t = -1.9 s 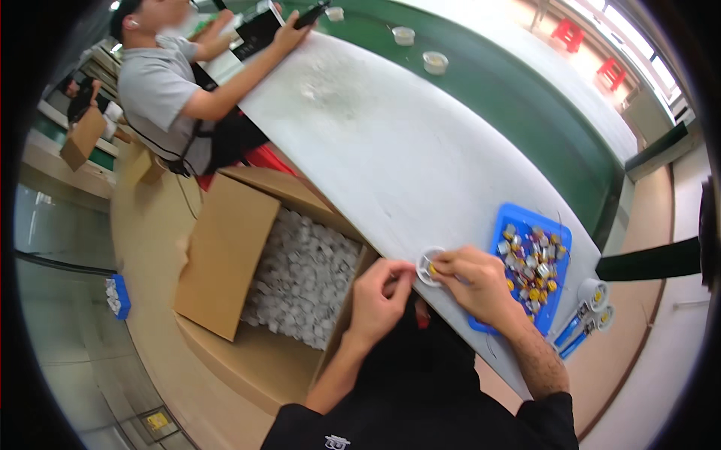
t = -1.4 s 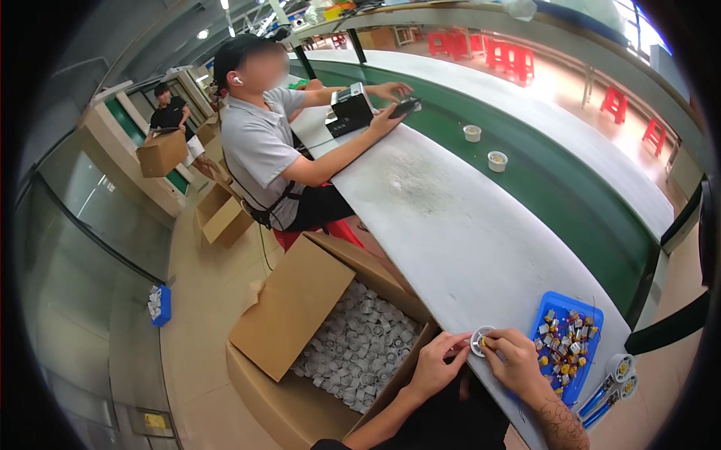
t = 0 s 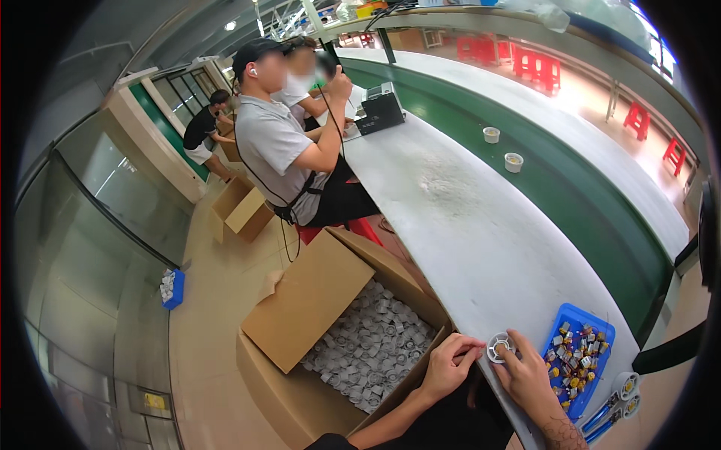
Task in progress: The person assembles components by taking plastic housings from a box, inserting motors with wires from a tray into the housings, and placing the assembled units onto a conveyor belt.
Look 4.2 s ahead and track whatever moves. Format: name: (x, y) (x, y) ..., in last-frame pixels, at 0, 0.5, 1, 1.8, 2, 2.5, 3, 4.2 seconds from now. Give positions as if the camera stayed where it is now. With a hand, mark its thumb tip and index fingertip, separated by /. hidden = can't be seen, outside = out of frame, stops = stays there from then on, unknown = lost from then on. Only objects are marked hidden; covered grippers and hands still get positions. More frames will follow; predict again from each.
white round plastic housing: (500, 348) (514, 322) (590, 229) (551, 211) stops
small motor with wires: (501, 349) (514, 322) (590, 229) (552, 210) stops
small motor with wires: hidden hidden hidden hidden hidden hidden (556, 398) (562, 349)
left hand: (477, 349)/(480, 344) (458, 343)/(446, 321) (374, 401)/(367, 392) (410, 403)/(402, 394) (407, 405)/(399, 397) (406, 404)/(392, 399) (395, 400)/(383, 394) (453, 331)/(471, 314)
right hand: (495, 368)/(501, 349) (509, 335)/(516, 321) (585, 234)/(595, 231) (555, 393)/(566, 375) (555, 389)/(562, 380) (561, 402)/(570, 391) (557, 405)/(557, 387) (556, 356)/(560, 346)

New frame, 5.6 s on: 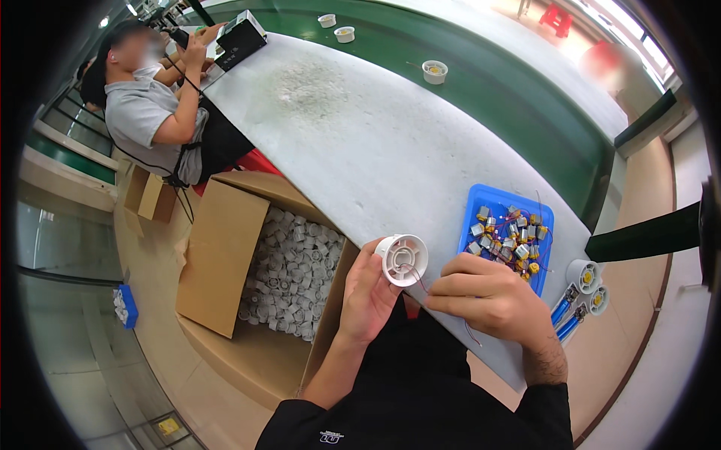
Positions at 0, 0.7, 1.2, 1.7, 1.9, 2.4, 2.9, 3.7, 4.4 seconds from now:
white round plastic housing: (402, 260) (412, 251) (391, 240) (382, 243) (382, 243) (383, 245) (384, 242) (386, 247) (389, 247)
small motor with wires: (439, 295) (424, 258) (402, 243) (390, 244) stops
left hand: (370, 256)/(390, 237) (392, 255)/(412, 250) (378, 255)/(377, 251) (381, 265)/(381, 262) (387, 265)/(382, 259) (391, 271)/(386, 261) (386, 275)/(386, 257) (391, 269)/(387, 255) (381, 276)/(389, 268)
right hand: (455, 312)/(435, 301) (426, 277)/(418, 264) (408, 256)/(400, 242) (404, 256)/(398, 245) (400, 263)/(393, 254) (405, 256)/(397, 249) (403, 256)/(394, 244) (411, 265)/(399, 251) (404, 270)/(402, 252)

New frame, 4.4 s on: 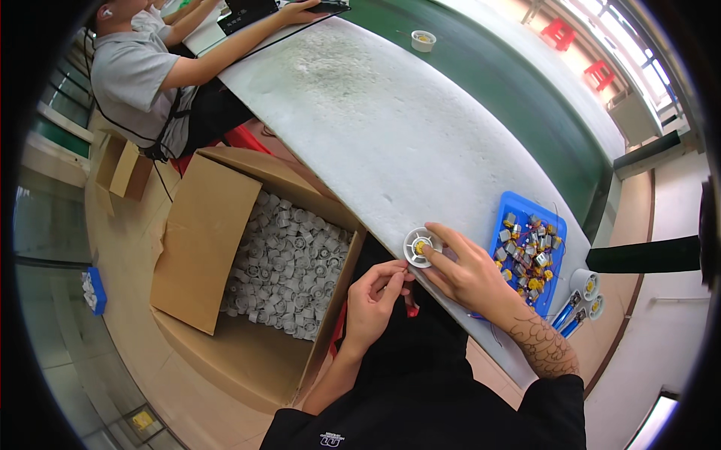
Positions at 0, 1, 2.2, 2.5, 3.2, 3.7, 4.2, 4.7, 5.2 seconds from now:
white round plastic housing: (422, 247) (512, 105) (493, 85) stops
white round plastic housing: hidden hidden hidden hidden (300, 291) (320, 264) (397, 230) (415, 241) (421, 247)
small motor with wires: (422, 247) (514, 105) (494, 83) stops
small motor with wires: hidden hidden (513, 279) (505, 271) (512, 264) (549, 241) (511, 244) (469, 253) (454, 248)
left hand: (401, 275)/(406, 267) (297, 303)/(289, 296) (322, 316)/(315, 325) (323, 321)/(311, 321) (308, 290)/(294, 279) (328, 269)/(304, 256) (418, 247)/(360, 193) (418, 254)/(406, 218) (416, 252)/(422, 235)
right hand: (428, 271)/(428, 252) (505, 109)/(519, 108) (509, 288)/(522, 287) (496, 281)/(507, 279) (506, 273)/(517, 242) (554, 237)/(595, 170) (506, 257)/(505, 239) (466, 259)/(468, 253) (452, 257)/(464, 261)

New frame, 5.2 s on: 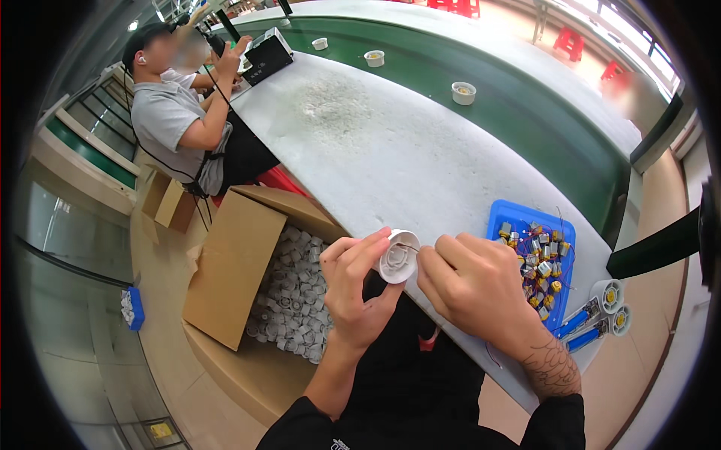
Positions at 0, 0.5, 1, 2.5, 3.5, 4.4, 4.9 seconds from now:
white round plastic housing: (397, 255) (409, 260) (418, 259) (422, 253) (413, 258) stops
small motor with wires: (427, 254) hidden hidden (425, 261) (414, 258) stops
left hand: (400, 264)/(387, 240) (413, 269)/(402, 252) (408, 286)/(397, 231) (394, 262)/(401, 253) (396, 269)/(396, 259) (385, 268)/(391, 267) (377, 265)/(385, 261)
right hand: (427, 264)/(438, 266) (405, 270)/(424, 250) (417, 281)/(421, 240) (430, 280)/(419, 258) (418, 264)/(421, 257) (418, 279)/(426, 264) (417, 282)/(418, 264)

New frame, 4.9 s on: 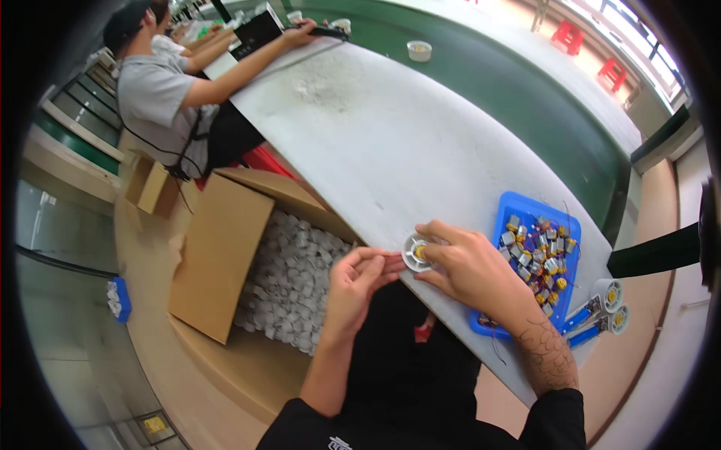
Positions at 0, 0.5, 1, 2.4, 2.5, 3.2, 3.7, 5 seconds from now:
white round plastic housing: (420, 252) (434, 255) (531, 107) (497, 90) stops
white round plastic housing: hidden hidden hidden hidden hidden hidden (283, 293) (405, 262)
small motor with wires: (421, 252) (433, 257) (531, 107) (498, 88) stops
small motor with wires: hidden hidden hidden (541, 302) (539, 301) (536, 303) (582, 242) (455, 279)
left hand: (381, 256)/(389, 252) (365, 270)/(361, 250) (345, 324)/(336, 313) (346, 344)/(340, 336) (347, 344)/(341, 337) (346, 332)/(341, 329) (268, 301)/(272, 279) (364, 259)/(395, 227)
right hand: (425, 276)/(427, 257) (429, 273)/(429, 252) (517, 117)/(531, 116) (538, 314)/(545, 302) (538, 314)/(545, 303) (529, 316)/(543, 308) (580, 247)/(580, 247) (445, 286)/(445, 273)

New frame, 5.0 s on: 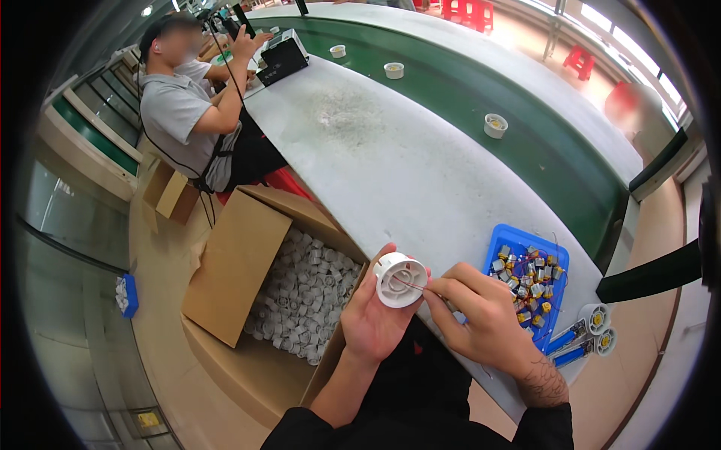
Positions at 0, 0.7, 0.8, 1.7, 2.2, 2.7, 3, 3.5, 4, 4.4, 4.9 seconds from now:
white round plastic housing: (400, 280) (407, 276) (410, 267) (413, 277) (409, 275) (409, 277) (407, 279) (454, 223) (547, 161) (540, 158) (540, 158)
small motor with wires: (439, 295) (426, 278) (426, 274) (418, 280) (411, 276) (409, 278) (407, 280) (461, 222) hidden hidden hidden
left hand: (365, 276)/(392, 250) (378, 275)/(392, 268) (380, 271)/(392, 266) (394, 278)/(397, 278) (378, 277)/(383, 279) (365, 273)/(372, 275) (363, 275)/(371, 279) (359, 294)/(358, 273) (311, 360)/(303, 358) (331, 366)/(312, 361) (336, 354)/(319, 349)
right hand: (431, 300)/(431, 290) (435, 289)/(428, 274) (432, 285)/(428, 273) (420, 286)/(421, 278) (414, 297)/(414, 279) (420, 297)/(412, 281) (419, 300)/(409, 281) (456, 233)/(457, 217) (565, 158)/(577, 143) (584, 283)/(587, 286) (552, 311)/(551, 297)

